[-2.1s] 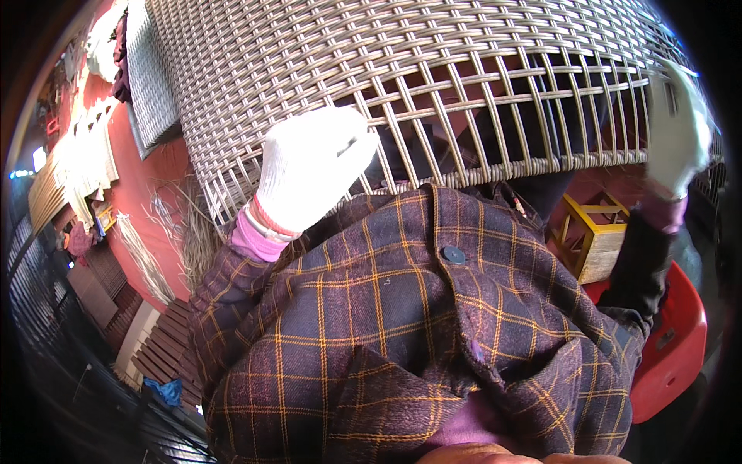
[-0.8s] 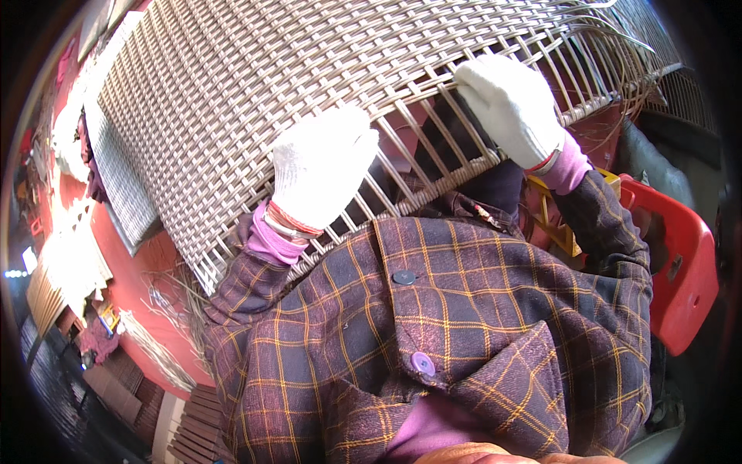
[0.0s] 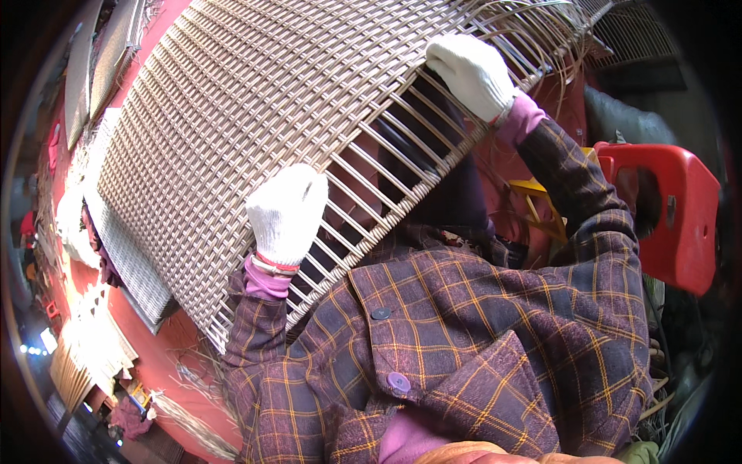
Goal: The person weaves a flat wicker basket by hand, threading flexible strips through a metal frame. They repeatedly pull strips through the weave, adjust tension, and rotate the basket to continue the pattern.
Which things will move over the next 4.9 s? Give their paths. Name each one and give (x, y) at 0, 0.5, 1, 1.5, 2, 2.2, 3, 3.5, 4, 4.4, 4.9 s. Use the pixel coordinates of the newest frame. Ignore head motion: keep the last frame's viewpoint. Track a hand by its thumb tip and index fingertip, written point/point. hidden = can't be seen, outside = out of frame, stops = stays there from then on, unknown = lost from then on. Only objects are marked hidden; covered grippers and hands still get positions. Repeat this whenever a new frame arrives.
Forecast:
woven wicker panel on metal frame: (284, 99) (285, 99) (258, 164) (237, 195) (191, 230) (189, 229) (200, 295) (195, 302) (202, 266) (179, 269) (175, 267)
left hand: (323, 177)/(315, 179) (325, 176)/(316, 176) (326, 211)/(327, 202) (250, 279)/(245, 275) (205, 313)/(192, 308) (226, 314)/(215, 300) (251, 345)/(254, 335) (242, 323)/(245, 311) (254, 294)/(252, 281) (247, 298)/(252, 283) (239, 306)/(241, 290)
right hand: (432, 61)/(430, 52) (450, 44)/(450, 37) (377, 115)/(375, 109) (289, 212)/(283, 208) (287, 181)/(278, 181) (271, 229)/(261, 233) (256, 337)/(243, 341) (285, 354)/(263, 361) (292, 355)/(275, 361) (229, 327)/(217, 335) (219, 311)/(205, 317)

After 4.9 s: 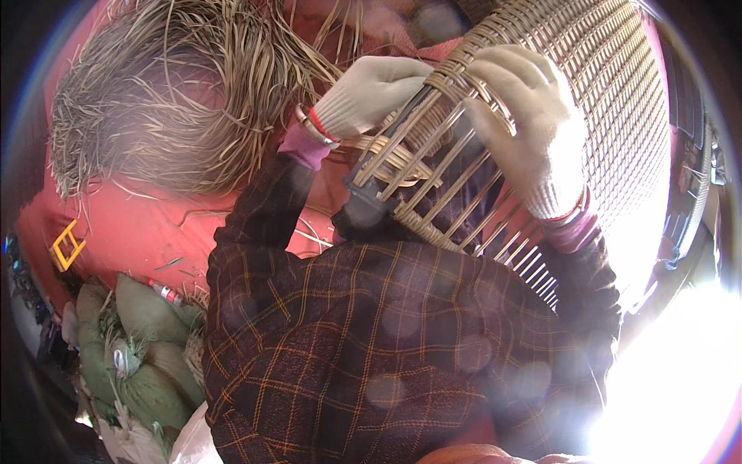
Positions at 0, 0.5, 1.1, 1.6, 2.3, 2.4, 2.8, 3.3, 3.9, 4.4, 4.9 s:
woven wicker panel on metal frame: (591, 116) (577, 124) (588, 84) (594, 88) (573, 82) (570, 80) (572, 77) (583, 71) (585, 75) (579, 69) (582, 70)
left hand: (429, 85)/(439, 84) (427, 73)/(429, 63) (450, 51)/(456, 59) (476, 38)/(481, 43) (438, 70)/(447, 66) (435, 72)/(446, 67) (436, 70)/(440, 68) (432, 69)/(438, 55) (432, 65)/(435, 54) (430, 72)/(438, 63) (426, 76)/(434, 64)
right hand: (482, 96)/(479, 67) (494, 58)/(484, 28) (531, 65)/(524, 45) (487, 102)/(487, 81) (475, 116)/(475, 85) (473, 115)/(473, 83) (475, 109)/(473, 81) (488, 81)/(482, 43) (493, 83)/(484, 48) (488, 87)/(485, 44) (488, 80)/(483, 42)

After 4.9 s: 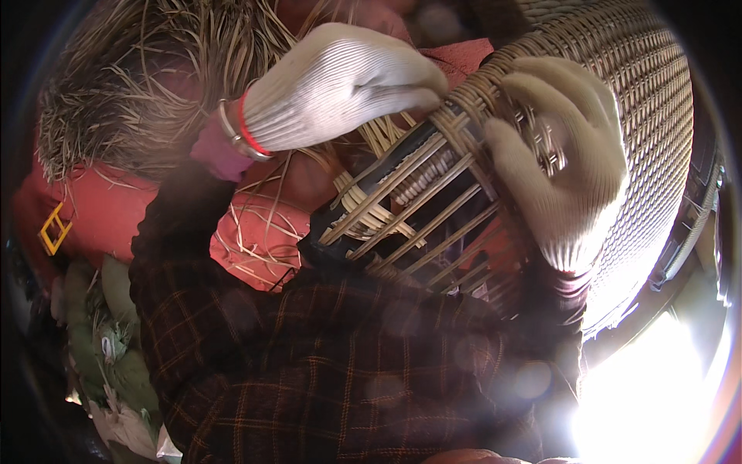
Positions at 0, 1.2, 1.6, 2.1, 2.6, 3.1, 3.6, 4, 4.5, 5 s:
woven wicker panel on metal frame: (632, 145) (617, 143) (617, 183) (587, 216) (587, 217) (594, 222) (604, 217) (606, 211) (599, 202) (587, 202)
left hand: (422, 103)/(436, 85) (414, 109)/(428, 94) (416, 95)/(423, 88) (433, 157)/(453, 130) (434, 120)/(450, 113) (446, 130)/(456, 130) (445, 120)/(455, 117) (439, 117)/(458, 116) (445, 119)/(463, 113) (437, 130)/(457, 122)
right hand: (504, 126)/(510, 76) (488, 124)/(489, 77) (490, 125)/(489, 85) (430, 297)/(437, 288) (427, 291)/(429, 285) (424, 288)/(426, 286) (497, 173)/(507, 173) (497, 162)/(505, 164) (465, 234)/(470, 241) (397, 304)/(386, 299)

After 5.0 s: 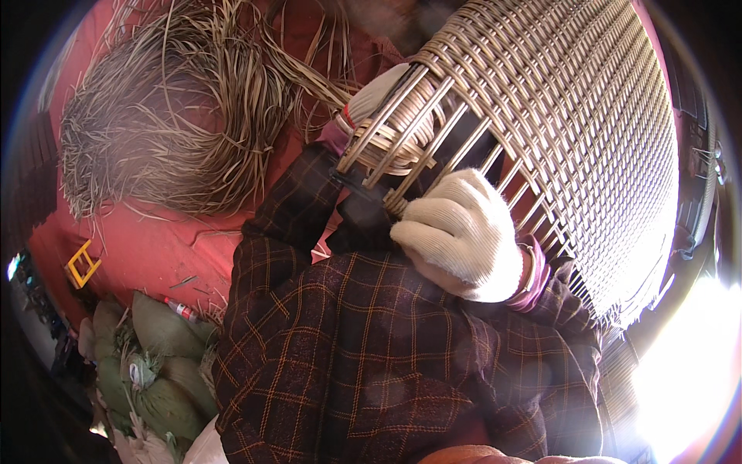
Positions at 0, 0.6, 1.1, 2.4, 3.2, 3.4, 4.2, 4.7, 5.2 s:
woven wicker panel on metal frame: (562, 116) (565, 125) (574, 137) (613, 145) (615, 143) (613, 141) hidden hidden hidden
pair of long flat wicker strips: hidden hidden hidden (403, 2) hidden hidden (355, 38) outside outside
left hand: (425, 103)/(441, 96) (415, 102)/(437, 94) (435, 70)/(445, 67) (350, 32)/(352, 13) (406, 121)/(419, 104) (407, 115)/(419, 104) (287, 39)/(316, 24) (188, 4)/outside outside
right hand: (416, 252)/(400, 231) (408, 236)/(394, 227) (404, 239)/(394, 223) outside/(433, 7) outside outside outside outside (316, 2)/(311, 23)

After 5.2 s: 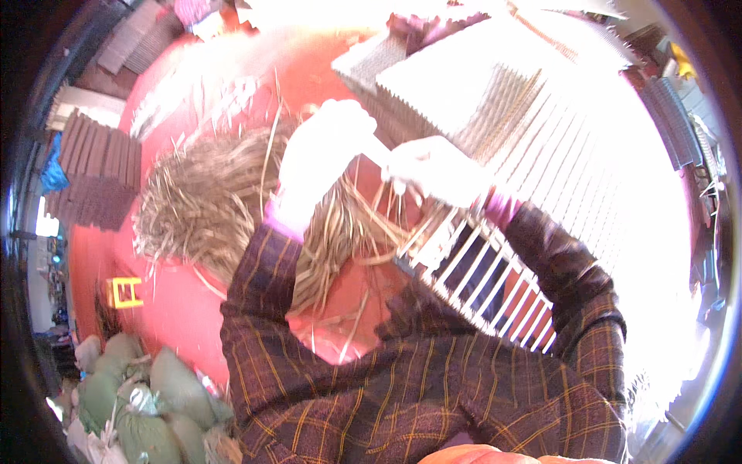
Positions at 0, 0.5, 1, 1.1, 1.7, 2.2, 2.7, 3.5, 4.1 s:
pair of long flat wicker strips: (377, 153) (359, 64) (448, 147) (448, 149) (496, 92) (519, 128) (526, 153) (525, 149) (522, 139)
left hand: (361, 140)/(368, 129) (362, 108)/(362, 107) (434, 151)/(428, 150) (432, 148)/(424, 148) (355, 84)/(339, 91) (314, 112)/(304, 118) (500, 96)/(516, 86) (417, 150)/(420, 151) (396, 146)/(403, 146)
right hand: (394, 170)/(390, 180) (425, 137)/(417, 101) (453, 164)/(450, 148) (457, 164)/(455, 154) (607, 138)/(608, 142) (667, 198)/(667, 198) (577, 145)/(580, 149) (609, 165)/(609, 163) (632, 175)/(633, 168)

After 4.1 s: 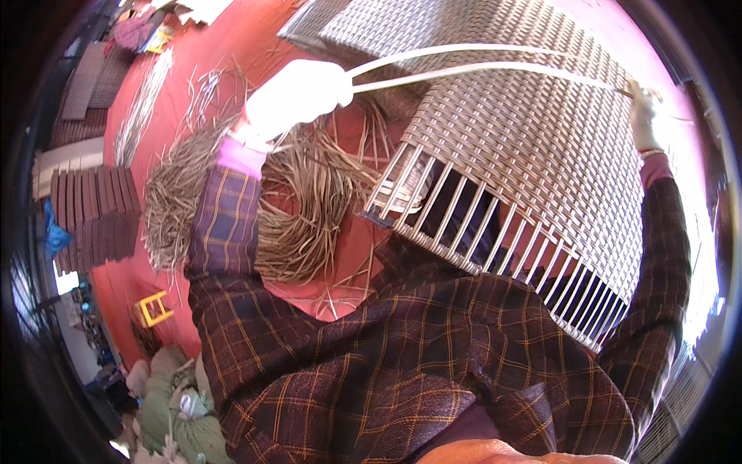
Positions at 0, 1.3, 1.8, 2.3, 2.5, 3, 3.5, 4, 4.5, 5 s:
woven wicker panel on metal frame: (545, 145) (545, 145) (535, 131) (515, 133) (504, 136) stops
pair of long flat wicker strips: hidden hidden hidden hidden hidden (363, 123) (360, 112) (355, 110) (340, 116) (342, 115)
left hand: (330, 100)/(344, 97) (254, 70)/(249, 75) (384, 146)/(405, 148) (423, 146)/(439, 149) (428, 154)/(438, 151) (352, 105)/(351, 106) (403, 160)/(413, 155) (368, 155)/(373, 149) (319, 140)/(322, 129) (316, 103)/(319, 88)
right hand: (628, 86)/(628, 78) (491, 120)/(479, 106) (487, 154)/(472, 140) (471, 165)/(453, 153) (441, 138)/(424, 125) (373, 139)/(389, 139) (371, 129)/(380, 133) (373, 127)/(383, 132) (357, 132)/(360, 141) (359, 133)/(362, 144)

